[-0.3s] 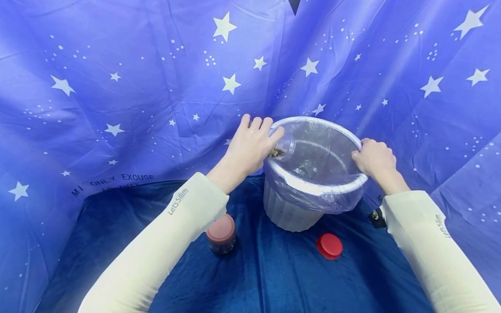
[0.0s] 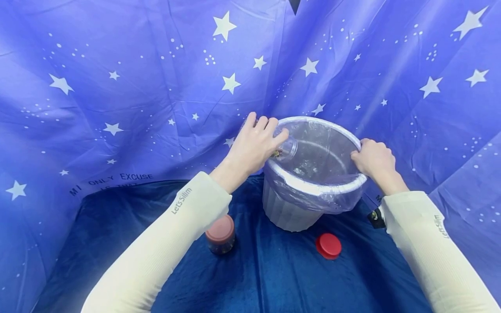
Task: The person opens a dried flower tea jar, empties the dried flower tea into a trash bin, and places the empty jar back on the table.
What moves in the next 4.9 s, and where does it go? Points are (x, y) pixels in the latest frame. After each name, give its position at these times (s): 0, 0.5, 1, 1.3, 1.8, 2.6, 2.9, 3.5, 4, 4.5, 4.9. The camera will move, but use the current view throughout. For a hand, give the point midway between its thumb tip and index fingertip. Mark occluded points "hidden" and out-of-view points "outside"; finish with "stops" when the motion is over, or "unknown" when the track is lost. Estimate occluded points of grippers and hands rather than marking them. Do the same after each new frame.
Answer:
left hand: (280, 137) (277, 138) (270, 141) (268, 141) (272, 134) (282, 133) (286, 132) (284, 132) (281, 137) (278, 138) (285, 130)

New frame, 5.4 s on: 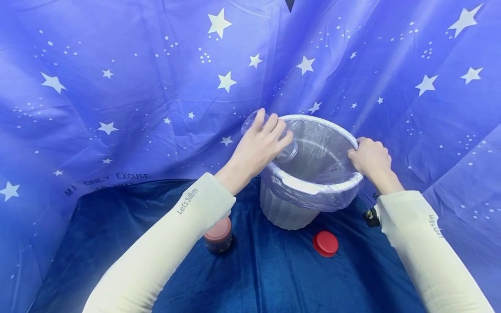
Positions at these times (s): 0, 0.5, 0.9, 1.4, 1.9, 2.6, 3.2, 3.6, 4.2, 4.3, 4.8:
clear open plastic jar: (270, 136) (272, 137) (274, 131) (276, 140) (277, 145) (277, 141) (279, 134) (278, 137) (282, 141) (282, 143) (284, 150)
left hand: (289, 134) (291, 134) (293, 131) (287, 143) (286, 143) (279, 145) (285, 134) (287, 137) (293, 134) (295, 133) (301, 137)

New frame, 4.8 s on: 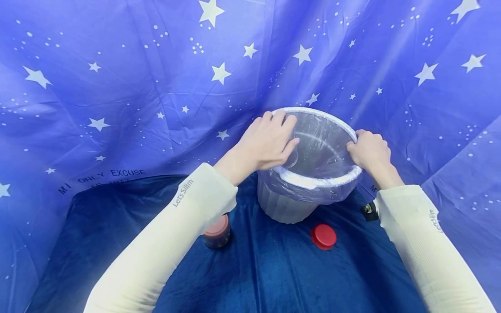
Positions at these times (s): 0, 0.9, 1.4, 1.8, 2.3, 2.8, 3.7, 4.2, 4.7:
clear open plastic jar: (280, 144) (278, 141) (276, 140) (277, 141) (280, 141) (280, 135) (272, 131) (266, 128) (244, 124)
left hand: (298, 131) (291, 128) (289, 128) (288, 130) (281, 137) (277, 138) (267, 136) (268, 134) (247, 133)

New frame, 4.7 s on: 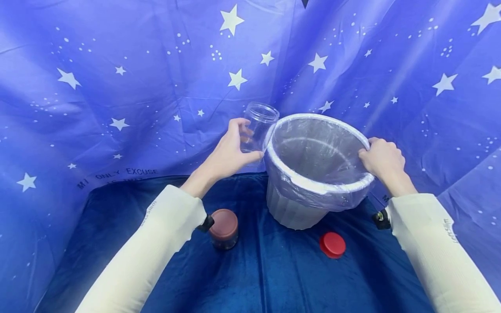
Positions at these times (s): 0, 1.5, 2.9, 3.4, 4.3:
clear open plastic jar: (259, 129) (175, 148) (136, 218) (139, 223) (153, 230)
left hand: (262, 137) (184, 152) (144, 219) (147, 225) (160, 234)

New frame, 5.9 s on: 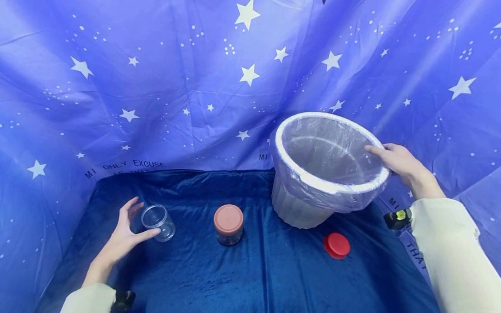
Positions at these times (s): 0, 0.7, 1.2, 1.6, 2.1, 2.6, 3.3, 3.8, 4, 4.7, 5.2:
flower tea jar with pink lid: (229, 225) (229, 225) (229, 225) (229, 225) (229, 225) (229, 225) (227, 224) (227, 225) (227, 225) (232, 227) (236, 234)
left hand: (151, 214) (190, 220) (206, 222) (219, 230) (225, 229) (228, 229) (234, 225) (233, 226) (234, 226) (242, 228) (245, 235)
right hand: (377, 149) (376, 134) (333, 129) (289, 144) (252, 183) (239, 205) (226, 218) (224, 214) (224, 214) (237, 214) (240, 218)

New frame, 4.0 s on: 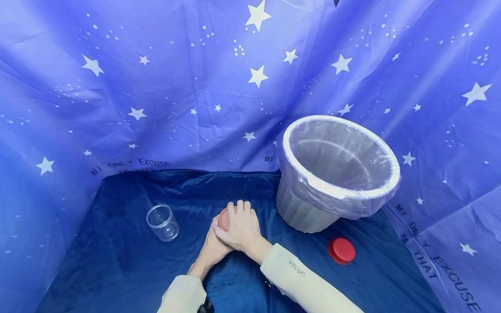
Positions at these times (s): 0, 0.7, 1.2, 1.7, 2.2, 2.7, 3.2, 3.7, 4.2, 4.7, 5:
flower tea jar with pink lid: (231, 227) (237, 229) (240, 236) (243, 236) (244, 235) (246, 232) (245, 236) stops
left hand: (239, 228) (246, 230) (249, 237) (254, 240) (255, 236) (254, 233) (253, 238) stops
right hand: (229, 215) (242, 215) (245, 220) (249, 224) (247, 223) (252, 217) (251, 224) (248, 235) (253, 215) (251, 224) (248, 226)

